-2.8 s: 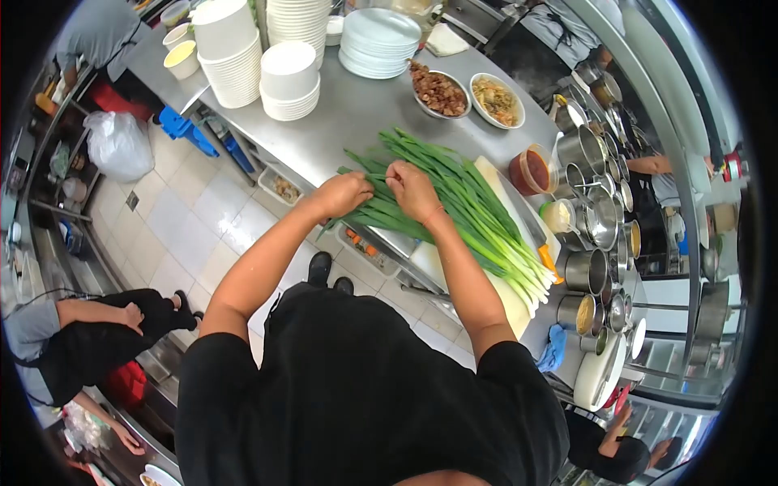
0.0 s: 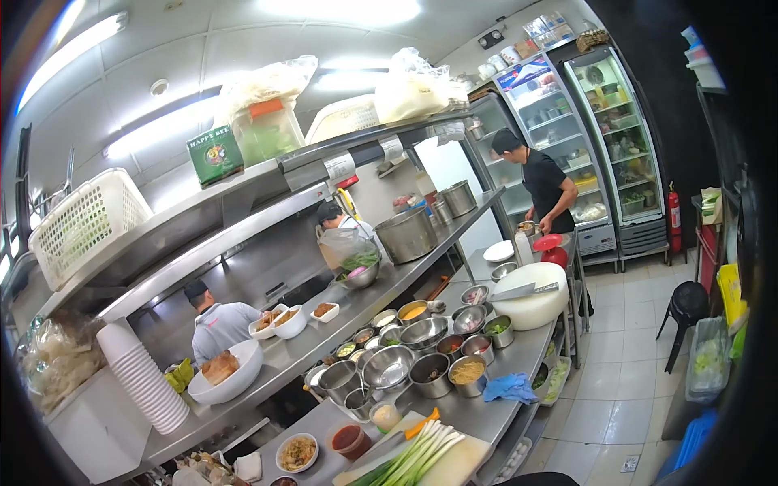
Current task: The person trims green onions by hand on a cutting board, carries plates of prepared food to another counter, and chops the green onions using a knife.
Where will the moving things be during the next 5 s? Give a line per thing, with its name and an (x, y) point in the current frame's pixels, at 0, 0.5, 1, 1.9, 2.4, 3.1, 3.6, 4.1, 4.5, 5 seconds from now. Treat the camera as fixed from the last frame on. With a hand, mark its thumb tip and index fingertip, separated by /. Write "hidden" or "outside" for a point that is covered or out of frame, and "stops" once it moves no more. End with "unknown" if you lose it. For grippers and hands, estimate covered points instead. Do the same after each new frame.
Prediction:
bunch of green onions: (407, 459) (407, 459) (407, 459) outside outside outside stops

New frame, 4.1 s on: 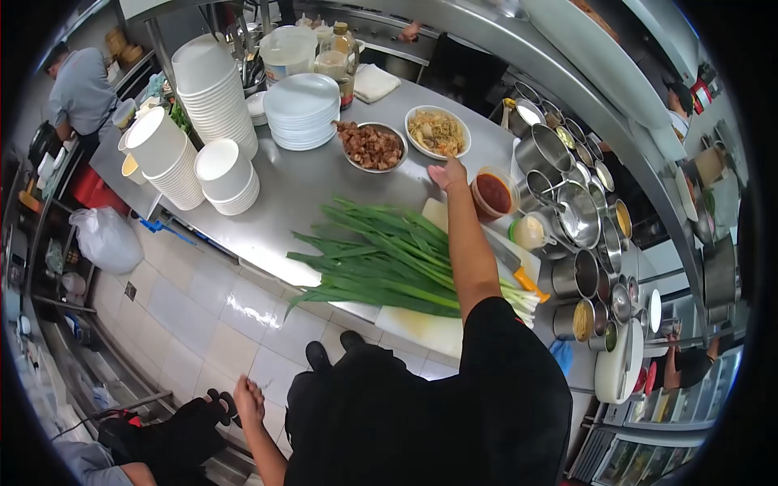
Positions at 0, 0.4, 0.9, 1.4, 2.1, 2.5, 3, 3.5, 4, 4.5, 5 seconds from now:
white plate of noodles: (438, 131) (436, 131) (433, 128) (440, 106) (199, 388) outside outside outside hidden hidden hidden
blue cloth: (562, 356) (562, 356) (562, 356) (562, 356) (562, 356) (562, 356) (562, 356) (562, 356) (562, 356) (559, 350) (512, 379)
left hand: (241, 375)/(246, 385) (256, 388)/(263, 395) (265, 377)/(271, 386) (275, 386)/(282, 395) (286, 436)/(292, 439) outside outside outside (286, 443)/(289, 450) (360, 407)/(358, 415) (397, 412)/(393, 422)
right hand: (448, 155)/(446, 159) (449, 152)/(450, 151) (446, 146)/(442, 146) (458, 127)/(452, 131) (241, 343)/(239, 345) outside outside outside (348, 405)/(346, 395) (555, 371)/(556, 370) (537, 378)/(539, 375)

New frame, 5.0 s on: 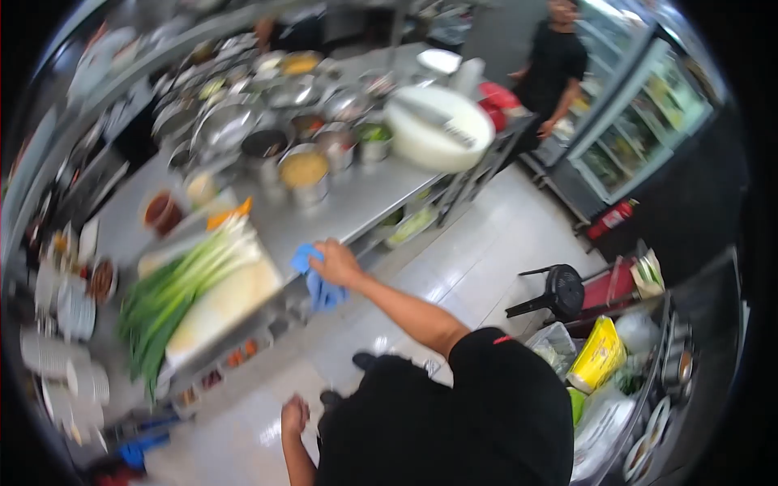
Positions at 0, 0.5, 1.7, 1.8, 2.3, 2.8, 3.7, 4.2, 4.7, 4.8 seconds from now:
blue cloth: (317, 276) (338, 214) (338, 214) (338, 214) (338, 214) (338, 214) (338, 214) (338, 214) hidden hidden
small white square dish: hidden hidden hidden hidden hidden hidden (322, 331) (191, 295) (116, 209) (119, 216)
small white square dish: hidden hidden hidden hidden hidden hidden (318, 327) (192, 289) (114, 206) (117, 213)
left hand: (295, 394)/(299, 405) (283, 391)/(288, 401) (261, 393)/(264, 395) (259, 392)/(262, 394) (239, 389)/(244, 394) (235, 400)/(239, 403) (236, 387)/(237, 394) (222, 401)/(224, 406) (211, 420)/(214, 423) (212, 423)/(215, 425)
right hand: (310, 255)/(315, 248) (357, 251)/(359, 253) (310, 260)/(315, 260) (310, 260)/(315, 260) (306, 265)/(312, 266) (306, 262)/(311, 263) (339, 320)/(341, 318) (205, 272)/(210, 270) (124, 203)/(124, 202) (126, 209)/(127, 207)

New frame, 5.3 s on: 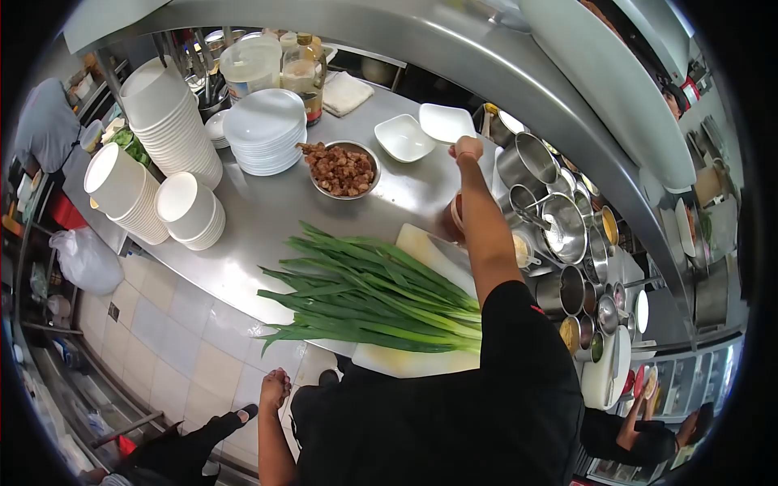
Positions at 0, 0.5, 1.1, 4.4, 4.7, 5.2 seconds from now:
small white square dish: (446, 123) (455, 147) stops
bunch of green onions: (383, 295) (383, 295) (383, 295) (383, 295) (383, 295) (400, 284)
right hand: (454, 144)/(453, 147) (466, 161)/(464, 159) (434, 202)/(433, 205) unknown

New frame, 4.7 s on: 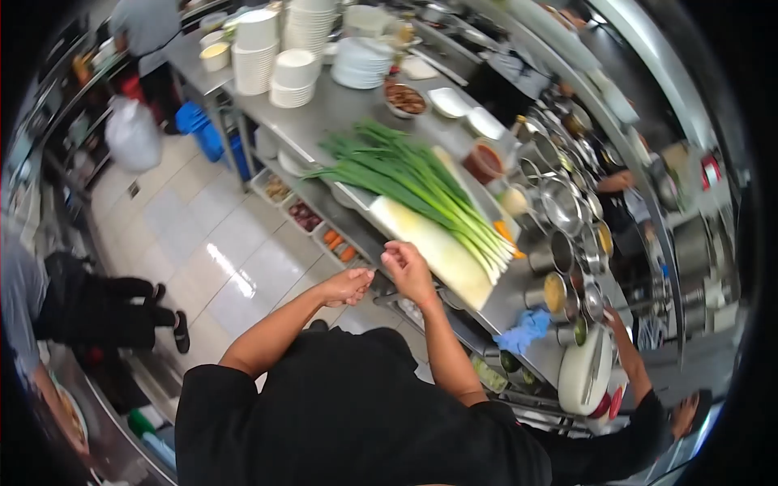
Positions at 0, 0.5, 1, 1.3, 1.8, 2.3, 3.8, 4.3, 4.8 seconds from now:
bunch of green onions: (419, 192) (421, 192) (419, 192) (418, 187) (400, 179) (400, 174) (390, 153) (406, 175) (424, 189)
left hand: (371, 274)/(364, 287) (279, 206)/(280, 217) (322, 158)/(319, 159) (328, 145)/(325, 147) (292, 145)/(291, 153) (312, 146)/(310, 150) (279, 136)/(281, 140) (273, 145)/(275, 149) (307, 191)/(302, 195)
right hand: (385, 257)/(388, 248) (327, 163)/(327, 162) (334, 157)/(334, 158) (338, 153)/(333, 152) (314, 165)/(311, 159) (316, 163)/(315, 161) (350, 138)/(352, 133) (360, 143)/(362, 147) (342, 250)/(349, 246)

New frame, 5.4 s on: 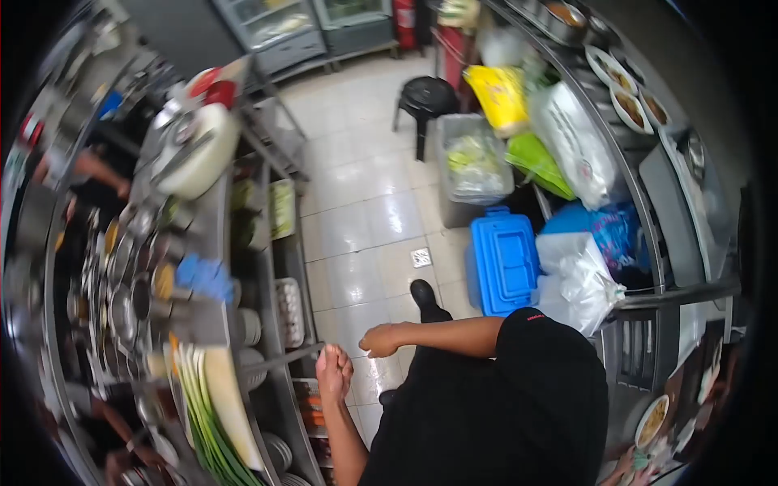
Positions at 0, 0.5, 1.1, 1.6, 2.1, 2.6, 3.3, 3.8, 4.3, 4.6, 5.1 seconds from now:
bunch of green onions: (209, 425) (209, 425) (209, 425) (209, 425) (209, 425) (209, 425) (209, 425) (227, 451) (227, 460) stops
left hand: (330, 345)/(341, 356) (463, 144)/(471, 151) (481, 135)/(475, 129) (486, 119)/(482, 128) (434, 165)/(432, 164) (377, 391)/(352, 377) outside outside outside stops
right hand: (373, 358)/(373, 351) (459, 276)/(459, 277) (479, 230)/(477, 231) (493, 126)/(490, 120) (406, 159)/(387, 147) (371, 255)/(359, 244) (198, 429)/(190, 428) (188, 449)/(187, 447) outside/(208, 484) outside outside

